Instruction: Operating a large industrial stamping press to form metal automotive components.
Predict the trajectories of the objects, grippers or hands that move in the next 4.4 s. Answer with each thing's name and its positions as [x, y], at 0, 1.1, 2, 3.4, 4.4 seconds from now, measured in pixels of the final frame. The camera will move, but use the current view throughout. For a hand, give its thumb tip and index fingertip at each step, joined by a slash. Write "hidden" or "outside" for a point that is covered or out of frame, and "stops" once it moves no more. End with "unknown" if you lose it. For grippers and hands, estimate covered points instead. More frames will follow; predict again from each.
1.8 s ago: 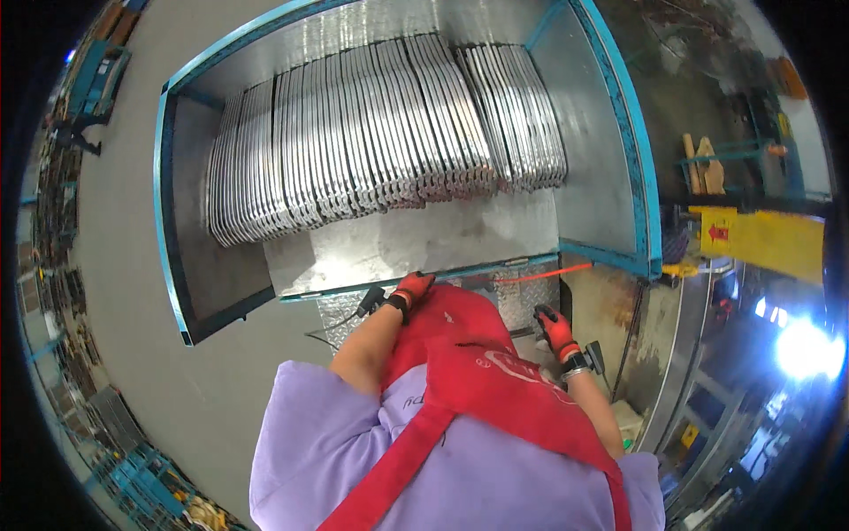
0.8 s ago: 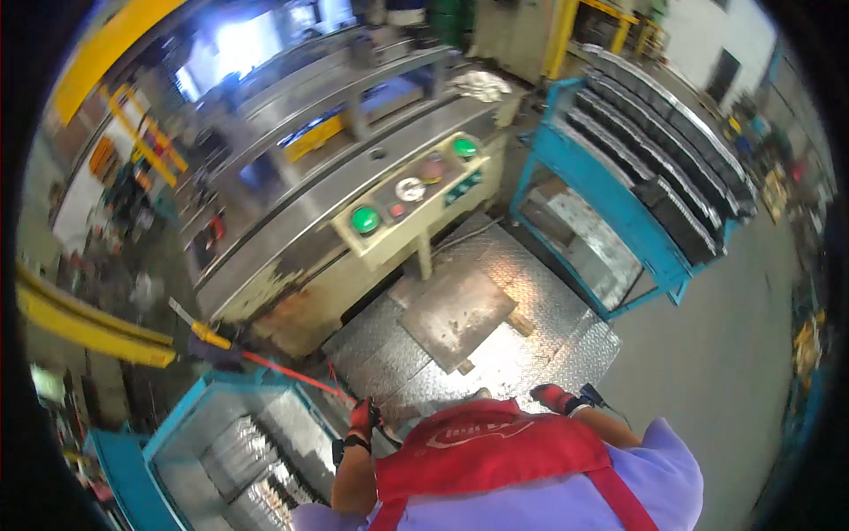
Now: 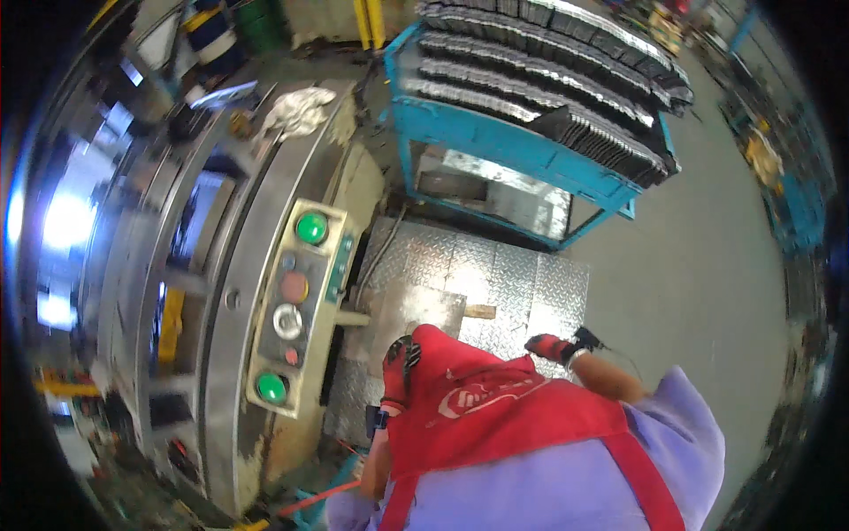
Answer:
stack of stamped metal blanks: [550, 122] [550, 122] [541, 132] [362, 156] [268, 196]
left hand: [405, 346]/[409, 338] [590, 149]/[596, 127] [549, 124]/[529, 107] [368, 253]/[342, 259] [243, 240]/[231, 242]
right hand: [528, 349]/[529, 347] [560, 208]/[560, 215] [559, 146]/[540, 142] [375, 142]/[359, 158] [271, 185]/[274, 209]

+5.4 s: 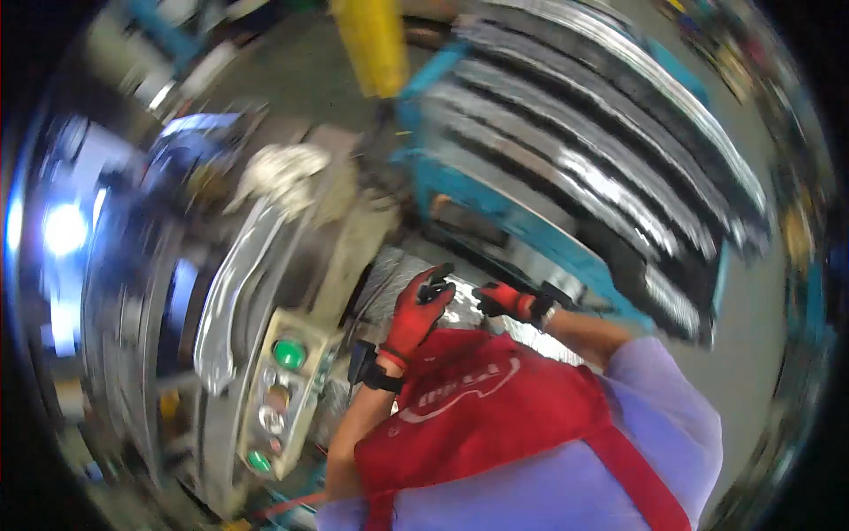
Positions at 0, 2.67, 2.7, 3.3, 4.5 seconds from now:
stack of stamped metal blanks: hidden [591, 249] [587, 249] [468, 275] [206, 323]
left hand: [449, 292]/[444, 271] [584, 259]/[571, 219] [580, 265]/[567, 224] [451, 364]/[410, 356] [204, 348]/[180, 344]
right hand: [475, 288]/[478, 300] [581, 266]/[575, 250] [570, 269]/[570, 250] [505, 234]/[487, 237] [219, 314]/[189, 283]

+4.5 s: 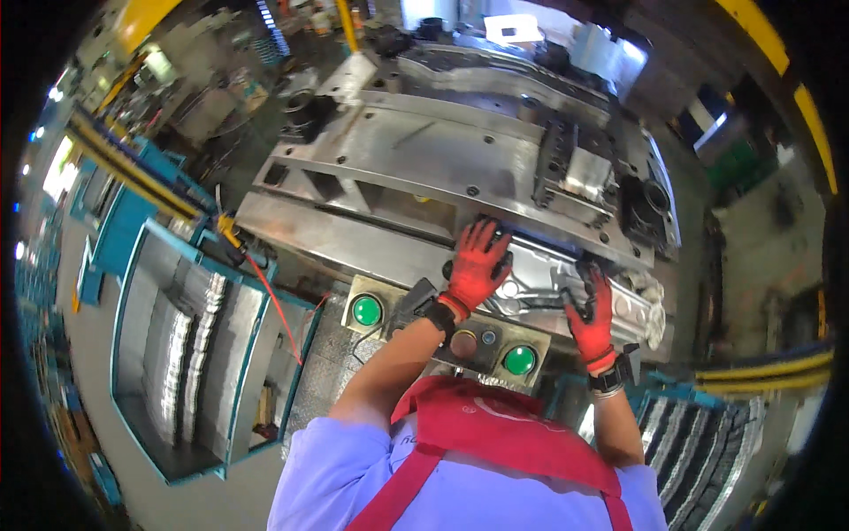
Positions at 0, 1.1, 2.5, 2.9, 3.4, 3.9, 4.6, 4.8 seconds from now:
thin metal rod tool: [414, 133] [390, 71] hidden hidden hidden hidden [420, 134] [431, 135]
left hand: [509, 266]/[508, 234] [373, 75]/[370, 65] [421, 23]/[417, 18] [413, 31]/[408, 27] [417, 47]/[410, 45] [418, 45]/[405, 40] [407, 144]/[402, 132] [407, 162]/[403, 146]
right hand: [565, 305]/[591, 271] [548, 317]/[577, 266] [550, 326]/[577, 276] [549, 325]/[577, 274] [549, 327]/[579, 278] [545, 322]/[575, 271] [643, 286]/[660, 280] [673, 264]/[687, 272]

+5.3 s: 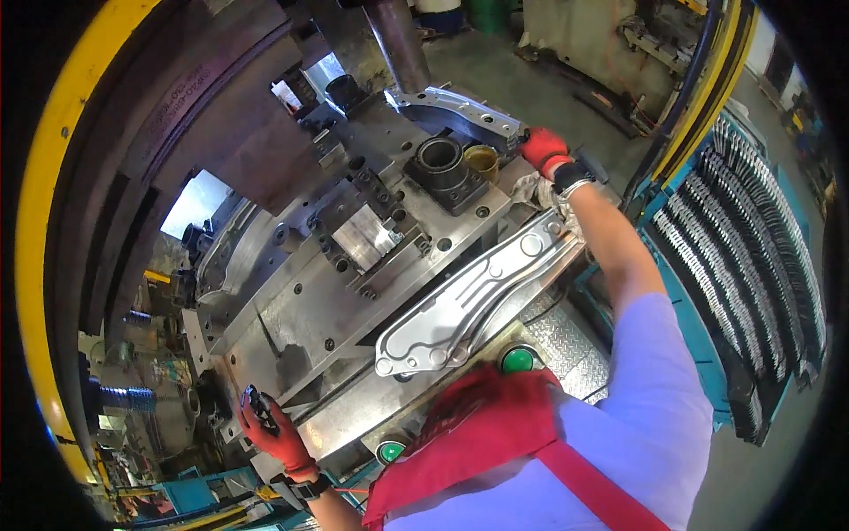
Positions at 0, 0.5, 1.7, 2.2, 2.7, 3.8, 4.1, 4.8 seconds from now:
thin oil brush: [513, 146] [550, 129] [207, 271] [205, 267] [219, 287] [494, 153] hidden hidden
curved stamped metal part: hidden hidden hidden hidden hidden [468, 300] [461, 300] [425, 317]
left hand: [267, 406]/[248, 392] [301, 422]/[278, 413] [385, 452]/[362, 439] [377, 449]/[358, 438] [392, 442]/[377, 428] [417, 423]/[405, 414] [437, 404]/[426, 394] [420, 415]/[412, 410]
right hand: [517, 145]/[526, 139] [563, 126]/[563, 130] [219, 263]/[225, 243] [220, 260]/[221, 235] [241, 285]/[249, 256] [500, 156]/[508, 139] [502, 301]/[469, 260] [482, 319]/[421, 269]

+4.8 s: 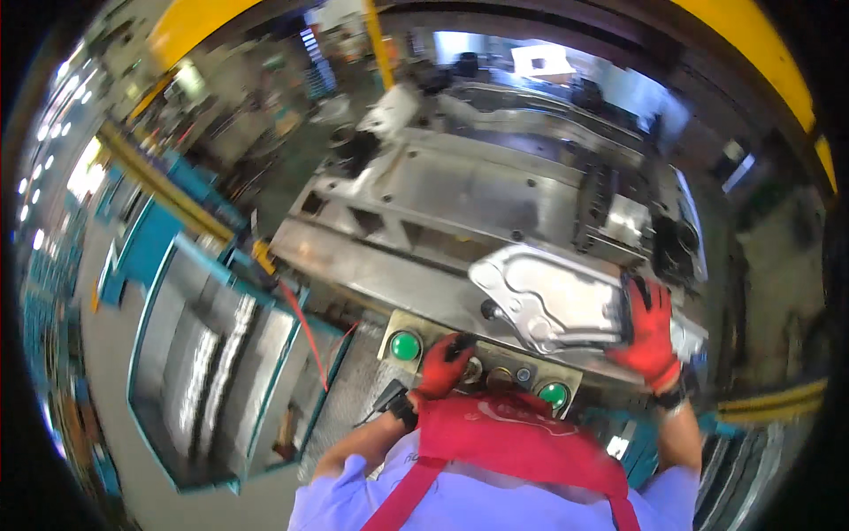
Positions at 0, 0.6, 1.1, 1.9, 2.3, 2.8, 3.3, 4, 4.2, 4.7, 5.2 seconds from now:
curved stamped metal part: [584, 305] [544, 106] [541, 110] [549, 116] [553, 120] [553, 120] [553, 120] [553, 120] [564, 115] [571, 99] [399, 252]
curved stamped metal part: hidden [593, 326] [593, 326] [593, 326] [593, 326] [593, 326] [593, 326] [593, 326] [583, 327] [575, 341] [622, 338]
left hand: [471, 351]/[468, 341] [456, 319]/[457, 309] [454, 307]/[454, 300] [401, 314]/[389, 301] [422, 348]/[405, 332] [406, 354]/[389, 331] [409, 353]/[394, 327] [490, 189]/[492, 150] [546, 129]/[547, 90] [556, 111]/[552, 75] [357, 274]/[370, 210]
right hand: [608, 350]/[631, 281] [562, 139]/[572, 81] [568, 137]/[567, 93] [589, 268]/[605, 243] [560, 392]/[583, 382] [542, 408]/[583, 403] [548, 408]/[573, 404] [597, 361]/[613, 307] [589, 364]/[612, 307] [579, 382]/[611, 322] [615, 404]/[664, 342]

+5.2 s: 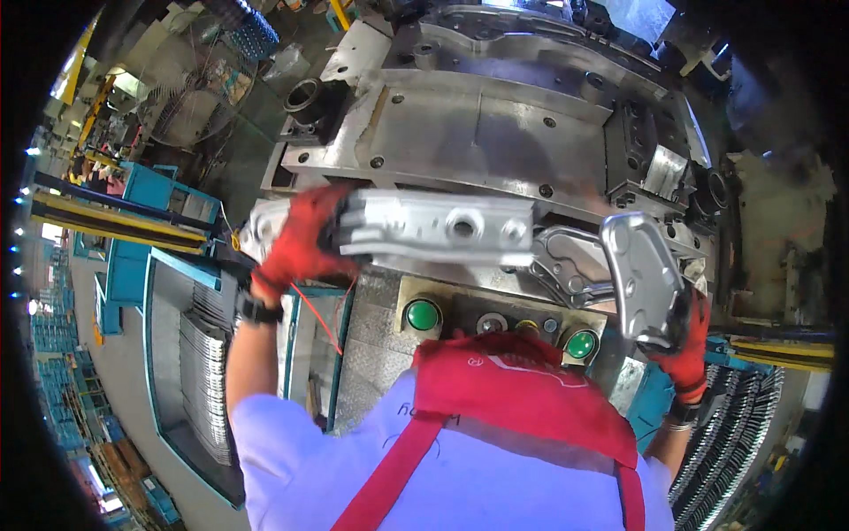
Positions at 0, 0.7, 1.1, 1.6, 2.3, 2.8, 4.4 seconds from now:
curved stamped metal part: [391, 226] [413, 241] [410, 241] [418, 245] stops
curved stamped metal part: [646, 281] [533, 41] [530, 39] [535, 37] [526, 39] hidden [562, 54]
curved stamped metal part: [584, 263] [584, 263] [584, 263] [584, 263] [584, 263] [584, 263] [613, 266]
left hand: [351, 266]/[347, 188] [396, 264]/[394, 218] [391, 252]/[376, 214] [388, 264]/[371, 233] [413, 317]/[400, 296] [413, 317]/[397, 293] [550, 51]/[538, 16]
right hand: [645, 351]/[690, 289] [558, 84]/[562, 8] [557, 57]/[547, 7] [546, 66]/[559, 17] [563, 346]/[599, 337] [565, 346]/[598, 338] [613, 302]/[623, 248]

